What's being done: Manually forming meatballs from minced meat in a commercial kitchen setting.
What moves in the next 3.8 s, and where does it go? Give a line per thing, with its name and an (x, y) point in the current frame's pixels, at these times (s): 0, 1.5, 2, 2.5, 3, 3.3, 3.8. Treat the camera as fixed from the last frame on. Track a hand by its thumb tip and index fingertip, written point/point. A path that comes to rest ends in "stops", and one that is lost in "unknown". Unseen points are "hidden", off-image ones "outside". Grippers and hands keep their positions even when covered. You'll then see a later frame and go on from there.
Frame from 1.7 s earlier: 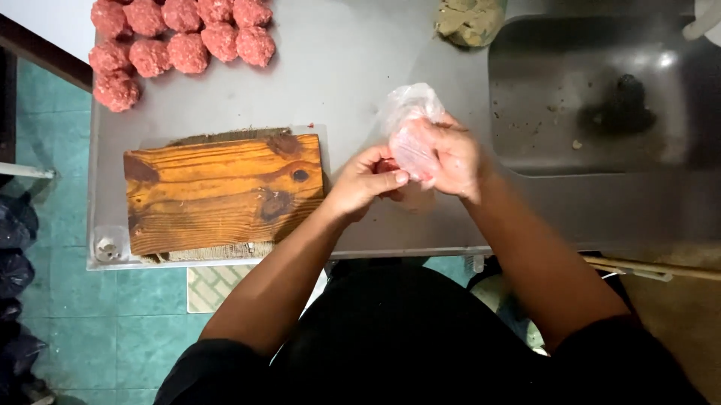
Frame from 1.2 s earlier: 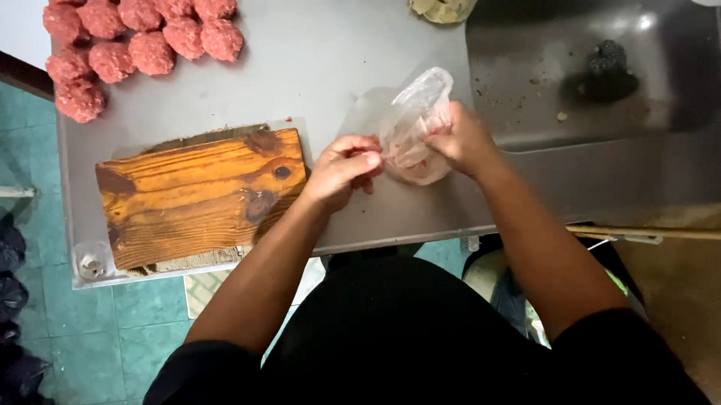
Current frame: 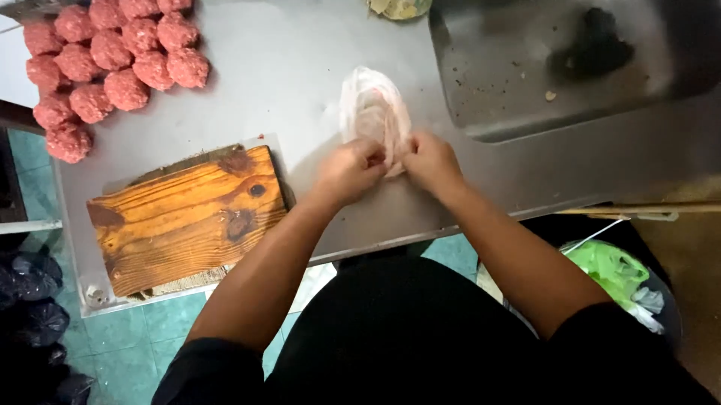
clear plastic bag: (375, 118) (463, 174) (596, 256) outside outside outside outside
lump of minced meat: hidden hidden hidden (716, 369) outside outside outside
left hand: (385, 170)/(380, 159) (449, 226)/(445, 208) (552, 286)/(547, 285) outside outside outside outside
right hand: (404, 154)/(410, 151) (512, 192)/(495, 150) (673, 318)/(655, 251) outside outside outside outside

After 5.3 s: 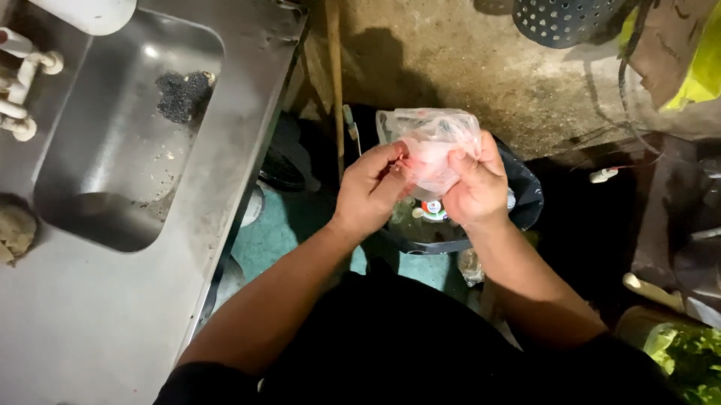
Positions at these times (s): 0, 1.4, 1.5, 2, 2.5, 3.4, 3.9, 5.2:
clear plastic bag: (431, 149) (435, 149) (437, 148) (434, 151) (469, 146) (510, 396) outside hidden
lump of minced meat: (397, 174) (394, 175) (395, 174) (401, 170) (387, 182) (482, 309) outside hidden
left hand: (404, 170)/(409, 154) (410, 171)/(401, 156) (403, 171)/(399, 162) (406, 164)/(410, 160) (387, 158)/(393, 156) (476, 326)/(498, 295) outside outside
right hand: (460, 153)/(449, 125) (453, 159)/(441, 119) (457, 158)/(444, 120) (463, 165)/(445, 125) (491, 148)/(484, 121) (532, 290)/(499, 257) outside outside

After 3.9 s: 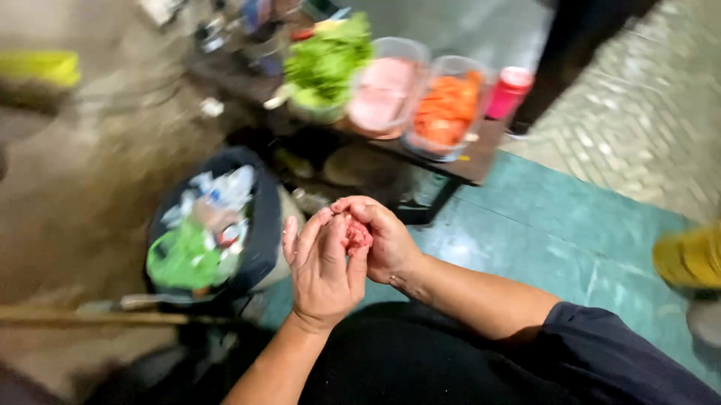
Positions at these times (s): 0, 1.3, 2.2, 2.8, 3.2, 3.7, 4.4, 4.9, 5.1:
lump of minced meat: (355, 234) hidden outside outside outside outside outside hidden hidden
left hand: (362, 242)/(345, 217) outside outside outside outside outside outside outside outside
right hand: (359, 202)/(343, 206) outside outside outside outside outside outside outside outside

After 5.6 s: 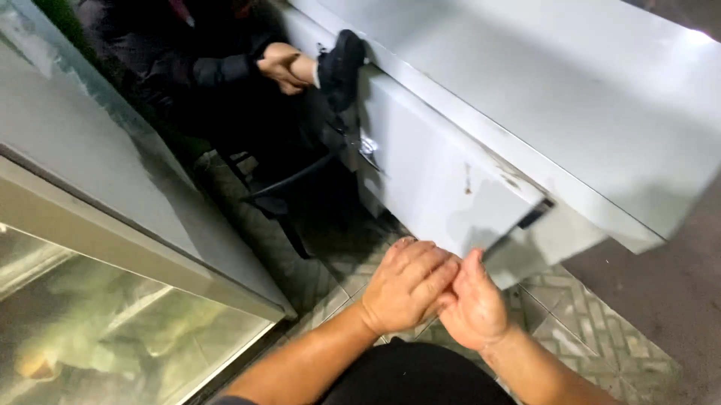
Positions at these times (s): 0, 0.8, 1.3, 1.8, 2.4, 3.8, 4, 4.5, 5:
lump of minced meat: hidden (301, 198) (326, 185) (341, 184) (303, 217) (303, 233) (263, 258) (254, 330) hidden
left hand: (456, 301)/(455, 260) (292, 185)/(298, 180) (312, 186)/(289, 169) (347, 189)/(317, 161) (269, 214)/(280, 185) (305, 237)/(283, 210) (235, 275)/(243, 242) (270, 337)/(224, 333) outside
right hand: (485, 246)/(421, 246) (342, 153)/(313, 170) (325, 162)/(314, 185) (339, 153)/(309, 173) (327, 217)/(286, 187) (306, 194)/(269, 198) (295, 197)/(253, 213) (234, 293)/(221, 339) outside

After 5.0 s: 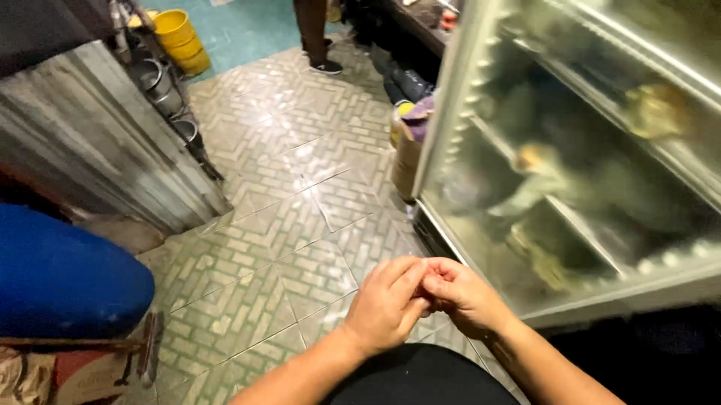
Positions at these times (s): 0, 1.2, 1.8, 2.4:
left hand: (424, 298)/(430, 260) outside outside outside
right hand: (431, 277)/(414, 274) (232, 28)/(230, 30) outside outside

